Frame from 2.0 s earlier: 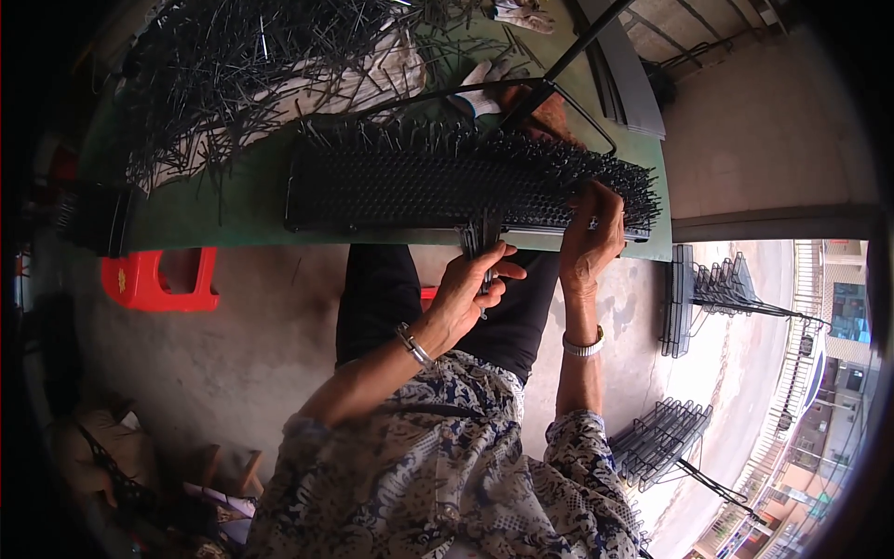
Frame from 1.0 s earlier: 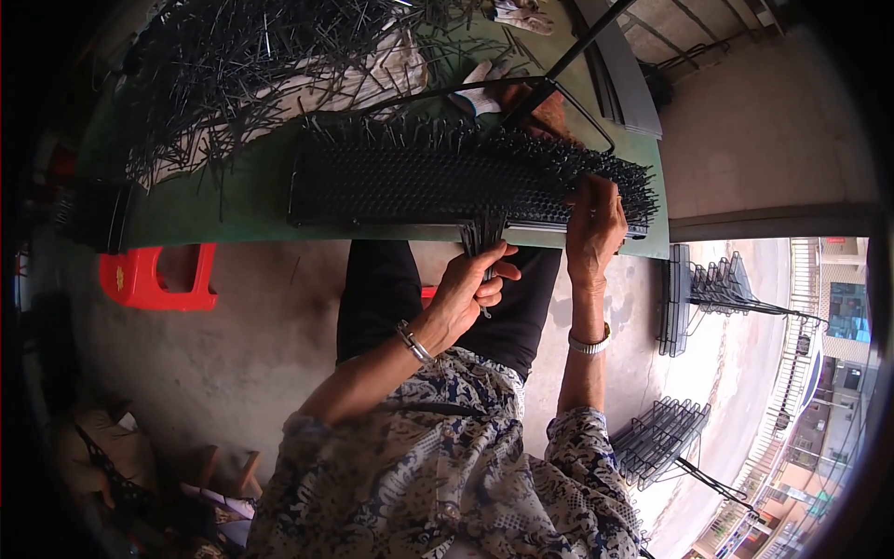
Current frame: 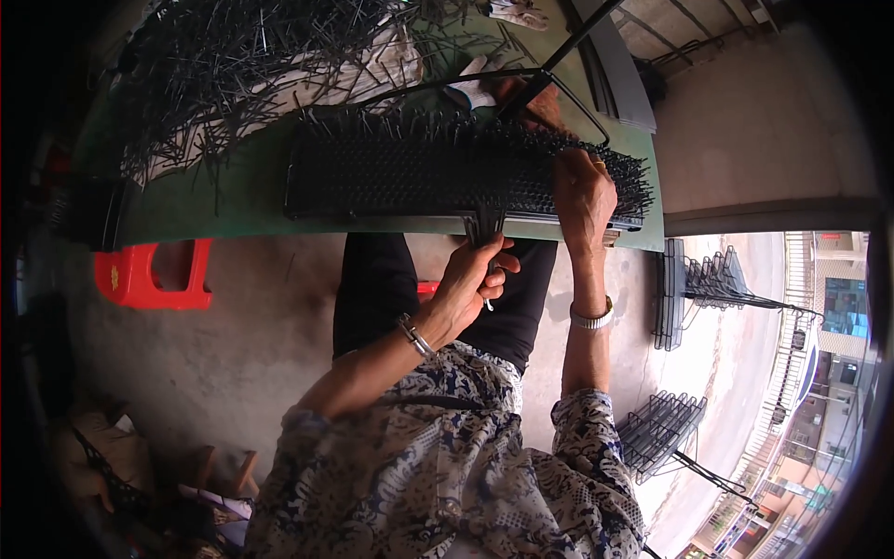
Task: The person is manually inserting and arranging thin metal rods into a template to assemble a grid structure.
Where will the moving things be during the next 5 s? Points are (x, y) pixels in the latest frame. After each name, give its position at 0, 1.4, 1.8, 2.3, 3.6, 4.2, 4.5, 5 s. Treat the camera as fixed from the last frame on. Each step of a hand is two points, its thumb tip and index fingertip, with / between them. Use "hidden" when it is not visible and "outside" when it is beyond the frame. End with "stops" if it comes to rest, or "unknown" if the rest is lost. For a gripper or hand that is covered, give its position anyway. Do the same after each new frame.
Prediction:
thin dark metal rod: hidden hidden hidden hidden hidden (523, 236) (561, 227) (591, 211)
left hand: (499, 234)/(506, 245) (506, 237)/(512, 248) (516, 243)/(518, 253) (501, 228)/(513, 242) (508, 237)/(516, 254) (518, 244)/(520, 256) (504, 240)/(513, 254) (513, 243)/(518, 260)
right hand: (564, 159)/(564, 157) (564, 165)/(569, 156) (539, 218)/(534, 215) (601, 209)/(596, 205) (579, 186)/(579, 177) (549, 221)/(549, 211) (598, 223)/(598, 219) (603, 210)/(605, 208)

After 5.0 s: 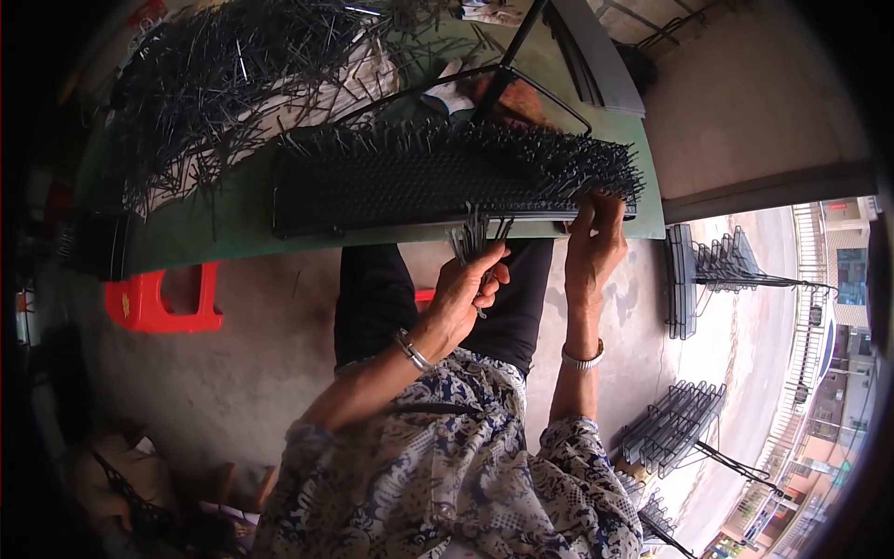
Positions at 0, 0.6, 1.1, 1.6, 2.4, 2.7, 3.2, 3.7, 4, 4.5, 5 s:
thin dark metal rod: (577, 203) (559, 192) hidden hidden hidden hidden hidden hidden hidden hidden hidden
left hand: (498, 243)/(507, 260) (501, 243)/(508, 257) (489, 228)/(504, 242) (475, 228)/(491, 233) (479, 230)/(493, 239) (477, 231)/(490, 239) (480, 233)/(491, 241) (484, 232)/(495, 239) (489, 233)/(504, 247) (494, 235)/(503, 248) (482, 229)/(499, 236)
right hand: (590, 201)/(591, 198) (557, 201)/(559, 200) (526, 214)/(525, 218) (551, 157)/(552, 154) (550, 147)/(551, 149) (546, 138)/(549, 140) (531, 148)/(533, 143) (525, 181)/(531, 162) (507, 210)/(505, 208) (508, 218)/(510, 224) (575, 179)/(571, 177)

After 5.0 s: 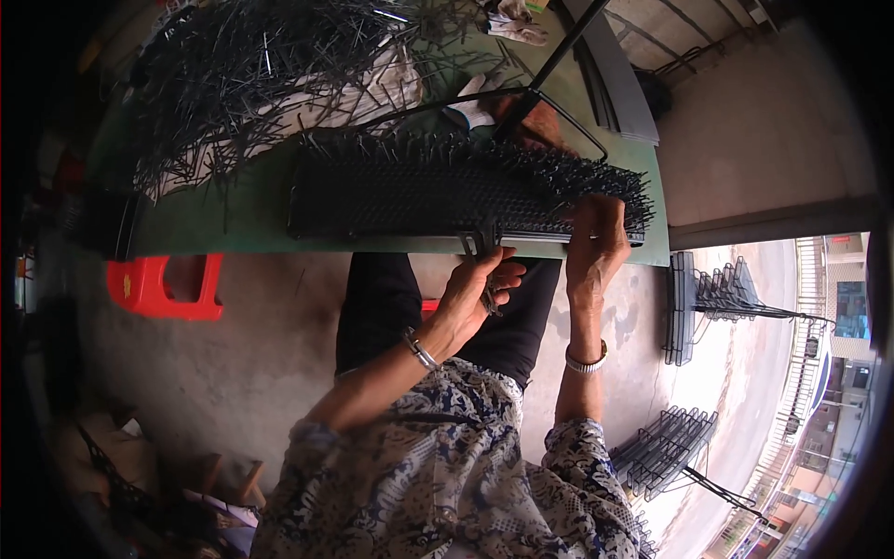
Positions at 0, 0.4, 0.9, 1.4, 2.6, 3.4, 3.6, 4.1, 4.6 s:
bundle of thin metal rods: (485, 252) (484, 258) (483, 250) (482, 247) (480, 249) (480, 250) (481, 251) (484, 254) (498, 265)
left hand: (495, 246)/(510, 255) (492, 246)/(507, 254) (490, 244)/(508, 251) (495, 245)/(512, 256) (492, 249)/(502, 262) (492, 254)/(504, 265) (493, 253)/(505, 264) (504, 258)/(517, 272) (513, 280)/(519, 292)
right hand: (589, 205)/(586, 202) (580, 203)/(577, 204) (569, 197)/(565, 193) (555, 197)/(559, 186) (589, 218)/(585, 218) (578, 205)/(574, 202) (562, 198)/(559, 193) (530, 232)/(526, 233) (549, 235)/(541, 238)

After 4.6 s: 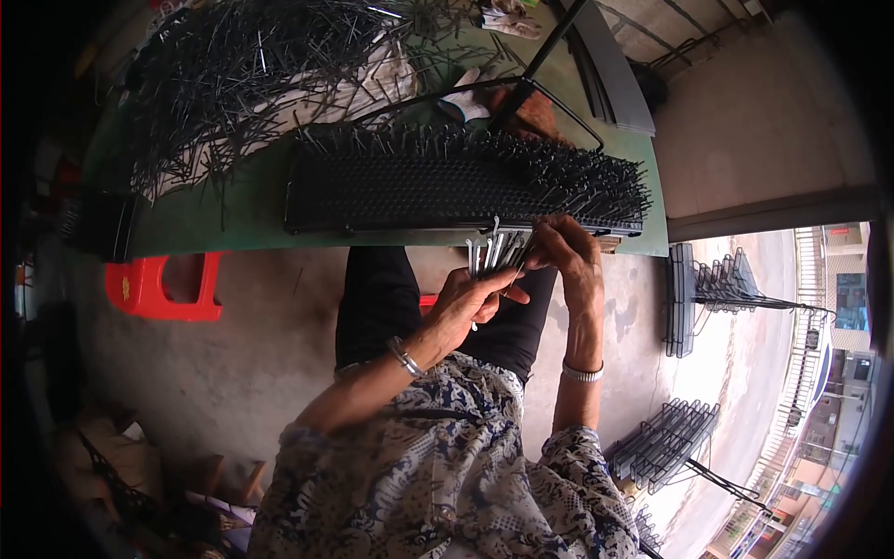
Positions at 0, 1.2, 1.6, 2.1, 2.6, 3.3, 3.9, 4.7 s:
bundle of thin metal rods: (496, 256) (478, 249) (478, 245) (479, 246) (480, 247) (483, 248) (485, 247) (466, 236)
left hand: (511, 270)/(517, 282) (490, 244)/(506, 253) (490, 245)/(507, 256) (498, 247)/(500, 259) (494, 246)/(508, 256) (497, 251)/(511, 261) (497, 249)/(510, 261) (486, 232)/(501, 246)
right hand: (546, 225)/(538, 228) (593, 200)/(590, 200) (592, 199)/(590, 200) (592, 198)/(590, 198) (586, 198)/(586, 197) (582, 199)/(578, 197) (568, 204)/(567, 198) (541, 214)/(539, 213)

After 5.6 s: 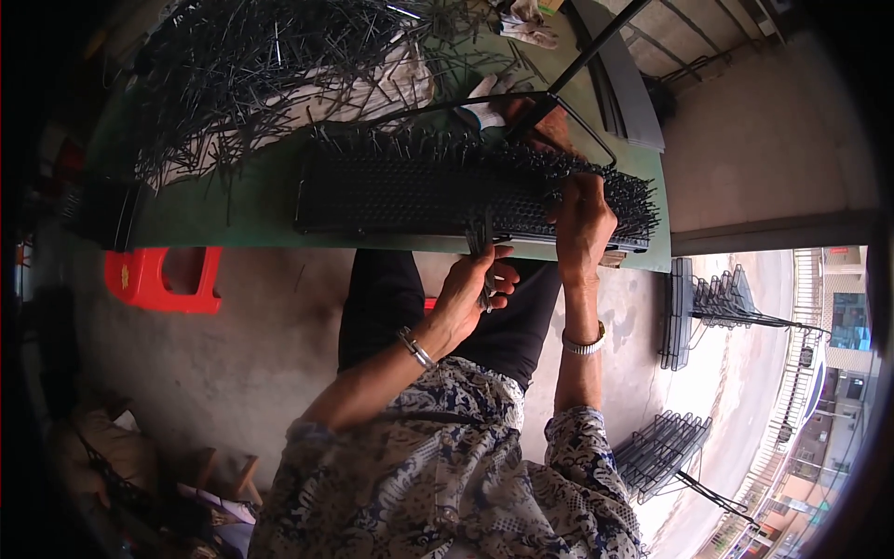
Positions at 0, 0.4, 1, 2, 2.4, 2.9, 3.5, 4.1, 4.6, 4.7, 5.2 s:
thin dark metal rod: (556, 200) (552, 171) (545, 163) hidden hidden hidden hidden hidden hidden hidden hidden
left hand: (488, 242)/(509, 255) (492, 243)/(506, 261) (496, 243)/(501, 258) (498, 243)/(505, 258) (498, 243)/(500, 257) (506, 248)/(506, 262) (508, 251)/(506, 263) (512, 252)/(518, 267) (500, 246)/(508, 260) (503, 249)/(512, 263) (507, 254)/(517, 267)
right hand: (572, 183)/(570, 182) (564, 171)/(561, 168) (553, 176)/(551, 166) (543, 198)/(544, 191) (577, 203)/(576, 203) (576, 186)/(573, 184) (562, 191)/(563, 187) (542, 232)/(540, 233) (590, 210)/(591, 208) (590, 203)/(591, 201) (569, 202)/(570, 197)

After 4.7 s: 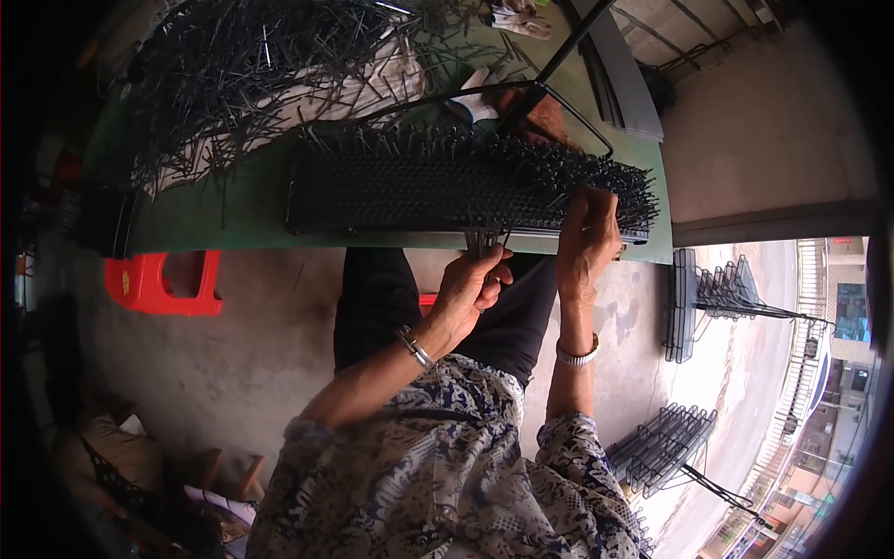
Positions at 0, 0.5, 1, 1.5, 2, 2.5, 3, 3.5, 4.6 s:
right hand: (584, 195)/(584, 192) (563, 194)/(563, 188) (543, 218)/(542, 215) (585, 198)/(583, 195) (558, 208)/(559, 198) (586, 217)/(586, 215) (569, 198)/(569, 198) (541, 239)/(538, 238) (559, 216)/(561, 216)

